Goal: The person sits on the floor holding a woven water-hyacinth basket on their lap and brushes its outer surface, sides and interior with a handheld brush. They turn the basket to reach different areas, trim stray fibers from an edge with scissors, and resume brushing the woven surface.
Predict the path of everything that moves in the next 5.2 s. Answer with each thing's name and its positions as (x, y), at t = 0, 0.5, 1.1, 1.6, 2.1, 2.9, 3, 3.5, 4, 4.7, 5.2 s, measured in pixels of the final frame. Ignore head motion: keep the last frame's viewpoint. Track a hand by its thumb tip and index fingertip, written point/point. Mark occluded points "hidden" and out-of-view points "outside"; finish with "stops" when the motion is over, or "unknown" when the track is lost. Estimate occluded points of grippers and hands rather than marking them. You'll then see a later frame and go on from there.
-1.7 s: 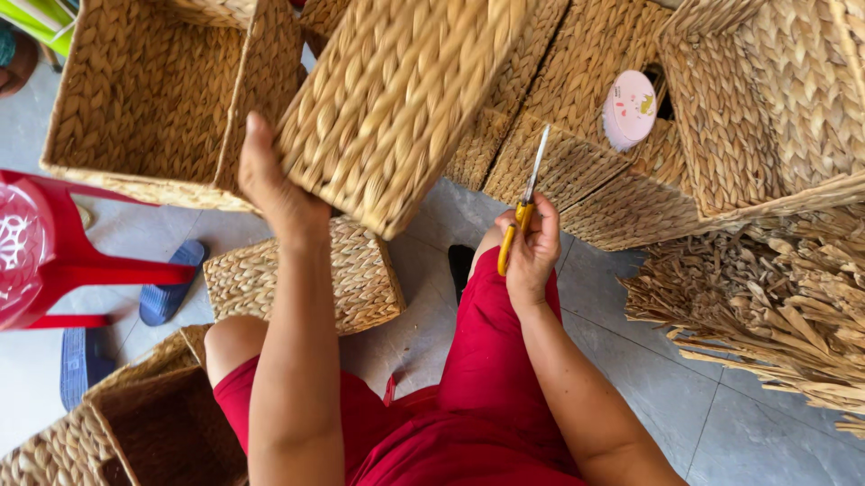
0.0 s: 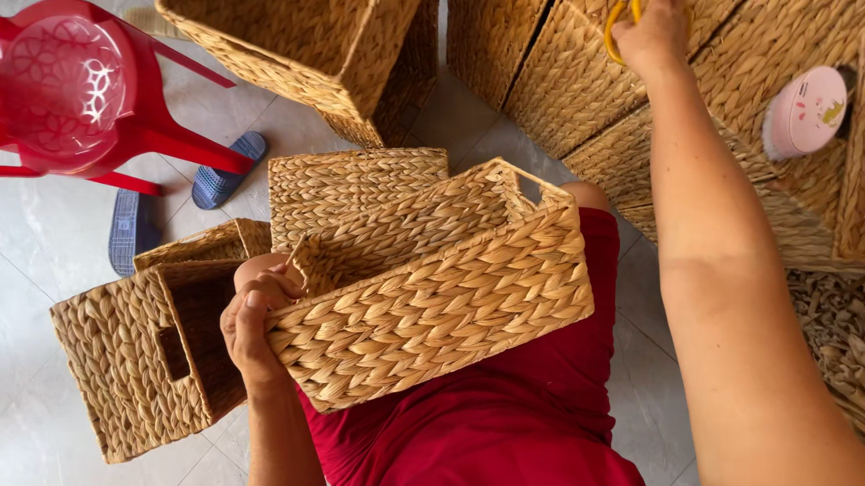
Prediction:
rectangular woven water-hyacinth basket: (432, 286) (430, 285) (447, 284) (448, 287) (454, 283) (450, 275) (448, 271) (450, 280) (447, 277) (451, 276) (456, 271)
pink oval scrub brush: (807, 112) (816, 89) (622, 217) (433, 311) (324, 346) (321, 401) (322, 396) (546, 313) (484, 298) (357, 304) (426, 322)
left hand: (257, 293)/(281, 313) (248, 289)/(278, 317) (272, 267)/(297, 285) (283, 259)/(293, 290) (287, 252)/(294, 285) (282, 248)/(294, 274) (278, 247)/(293, 272) (279, 250)/(292, 276) (280, 246)/(295, 270) (271, 241)/(305, 263) (274, 237)/(310, 253)
right hand: (609, 18)/outside (780, 66)/(864, 30) (622, 226)/(644, 169) (435, 326)/(426, 299) (350, 357)/(318, 339) (340, 407)/(305, 401) (339, 408)/(305, 406) (518, 315)/(538, 292) (480, 303)/(480, 276) (370, 313)/(347, 295) (425, 324)/(412, 309)

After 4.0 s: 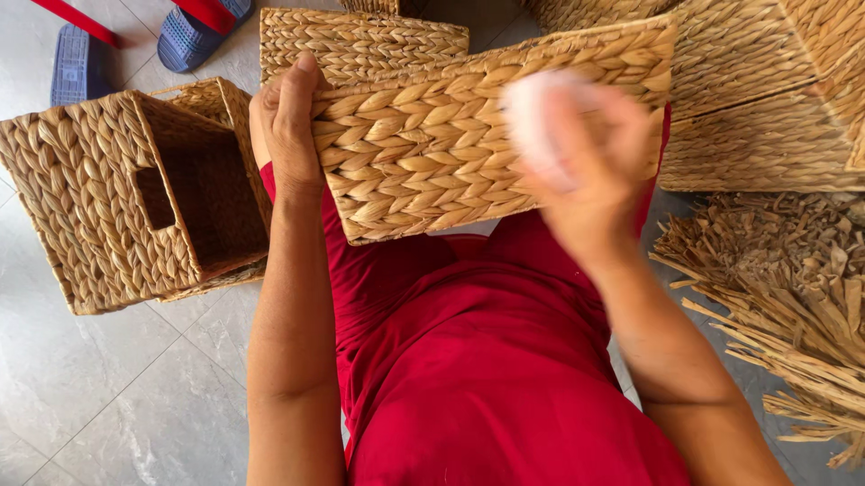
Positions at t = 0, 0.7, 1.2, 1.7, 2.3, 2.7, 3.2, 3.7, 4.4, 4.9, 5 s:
pink oval scrub brush: (554, 128) (408, 119) (485, 151) (604, 152) (355, 201) (641, 100) (349, 190) (587, 87) (671, 82) (381, 224) (469, 197)
left hand: (303, 62)/(316, 101) (294, 49)/(328, 94) (296, 50)/(331, 89) (288, 59)/(327, 95) (295, 27)/(337, 67) (296, 25)/(339, 63) (294, 30)/(337, 66) (297, 33)/(339, 68) (284, 61)/(330, 94) stops
right hand: (530, 155)/(556, 99) (406, 155)/(405, 99) (467, 173)/(476, 128) (565, 173)/(601, 125) (365, 225)/(339, 177) (577, 123)/(630, 57) (357, 215)/(332, 164) (530, 111)/(586, 39) (606, 109)/(679, 44) (388, 257)/(372, 219) (463, 226)/(466, 186)

